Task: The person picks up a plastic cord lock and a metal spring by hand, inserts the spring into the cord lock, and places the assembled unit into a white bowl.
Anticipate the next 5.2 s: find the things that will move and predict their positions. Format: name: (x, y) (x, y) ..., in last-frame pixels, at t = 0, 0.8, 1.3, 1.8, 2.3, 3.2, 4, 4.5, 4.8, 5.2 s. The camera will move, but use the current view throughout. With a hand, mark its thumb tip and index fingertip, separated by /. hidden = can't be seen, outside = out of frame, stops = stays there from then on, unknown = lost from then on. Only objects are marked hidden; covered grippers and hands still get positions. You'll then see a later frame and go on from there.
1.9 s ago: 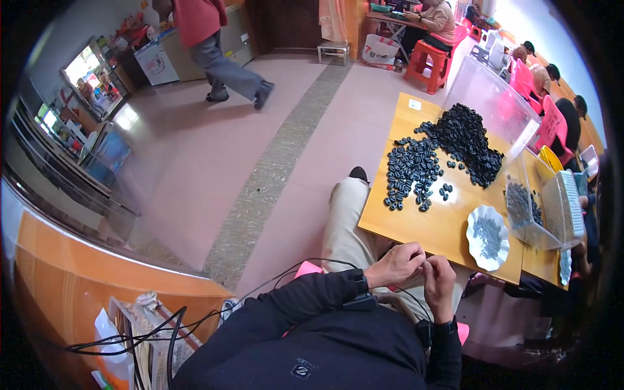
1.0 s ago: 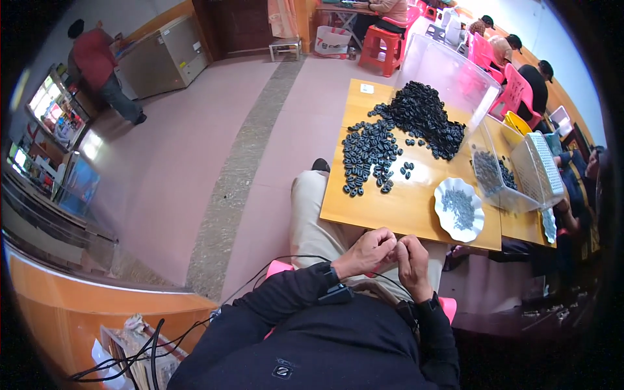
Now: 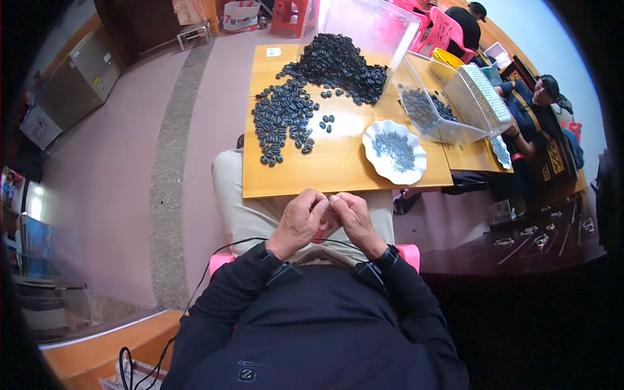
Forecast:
tiny metal spring: hidden (396, 171) (377, 180) (356, 191) (332, 203) stops
right hand: (334, 197)/(329, 212) (386, 163)/(388, 168) (344, 201)/(343, 192) (335, 203)/(333, 199) (339, 202)/(334, 201) stops

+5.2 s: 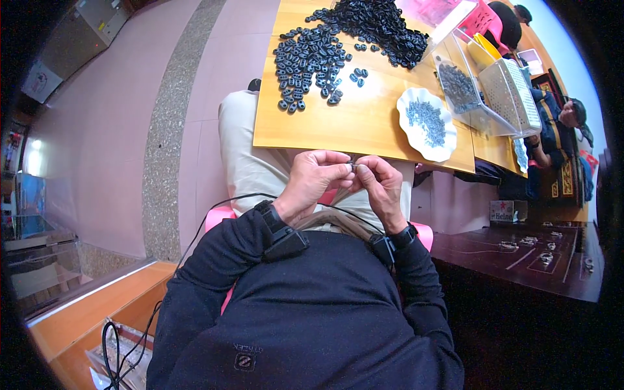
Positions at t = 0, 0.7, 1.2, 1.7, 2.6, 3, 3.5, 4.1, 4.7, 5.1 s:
small black cord lock plunger: (351, 164) (351, 165) (353, 169) (353, 166) (352, 165) (351, 159) (340, 148) stops
black oval cord lock housing: (361, 83) (361, 83) (361, 83) (361, 83) (361, 83) (361, 83) (361, 83) (364, 101) (348, 143) (348, 147)
left hand: (347, 165)/(348, 160) (347, 165)/(348, 160) (351, 171)/(351, 165) (348, 165)/(351, 161) (349, 165)/(351, 161) (346, 160)/(347, 156) (335, 149)/(336, 143) stops
right hand: (360, 166)/(355, 168) (359, 167)/(355, 170) (359, 171)/(356, 172) (362, 166)/(354, 165) (359, 166)/(354, 167) (359, 160)/(353, 160) (363, 91)/(366, 89) (366, 107)/(366, 104) (354, 150)/(349, 138) (350, 155)/(345, 140)

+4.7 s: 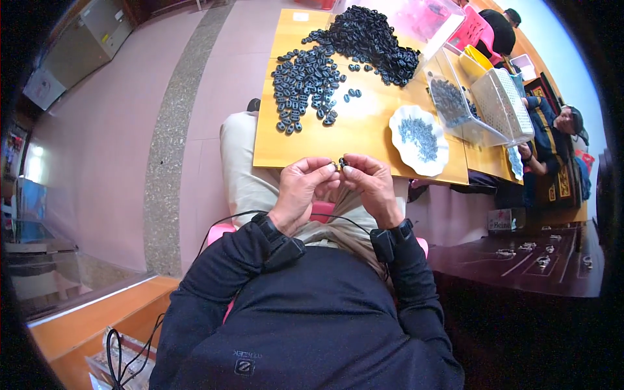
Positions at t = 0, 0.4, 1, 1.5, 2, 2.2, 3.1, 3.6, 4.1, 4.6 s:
left hand: (328, 167)/(330, 162) (329, 169)/(330, 163) (329, 170)/(330, 164) (331, 171)/(332, 167) (334, 172)/(336, 169) stops
right hand: (348, 169)/(344, 157) (344, 173)/(339, 159) (349, 172)/(343, 158) (347, 174)/(342, 160) (346, 177)/(340, 163) (347, 178)/(342, 164) (348, 179)/(342, 167) (478, 110)/(480, 103) (359, 117)/(358, 111) (342, 111)/(339, 107)

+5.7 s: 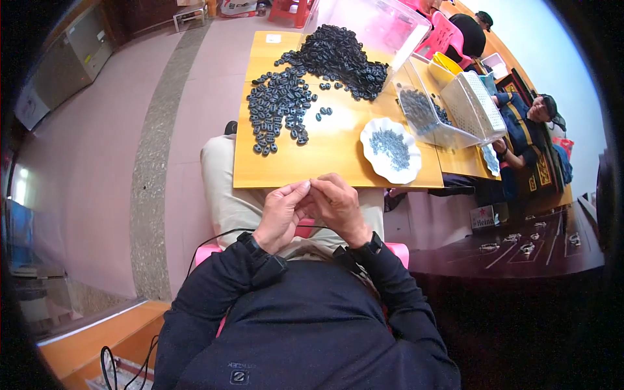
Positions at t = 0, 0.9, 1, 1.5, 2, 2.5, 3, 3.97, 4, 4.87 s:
tiny metal spring: hidden hidden hidden hidden hidden hidden (388, 155) (328, 193) stops
left hand: (303, 185)/(313, 185) (309, 189)/(316, 190) (309, 189)/(316, 190) (310, 189)/(316, 191) (311, 189)/(316, 191) (310, 190)/(316, 191) (311, 190)/(316, 192) (319, 197)/(325, 193) (319, 197)/(325, 193) (315, 195)/(319, 191)
right hand: (314, 190)/(313, 182) (381, 156)/(382, 150) (381, 154)/(381, 149) (381, 151)/(379, 149) (382, 150)/(379, 151) (383, 153)/(381, 154) (388, 155)/(387, 152) (331, 195)/(329, 194) stops

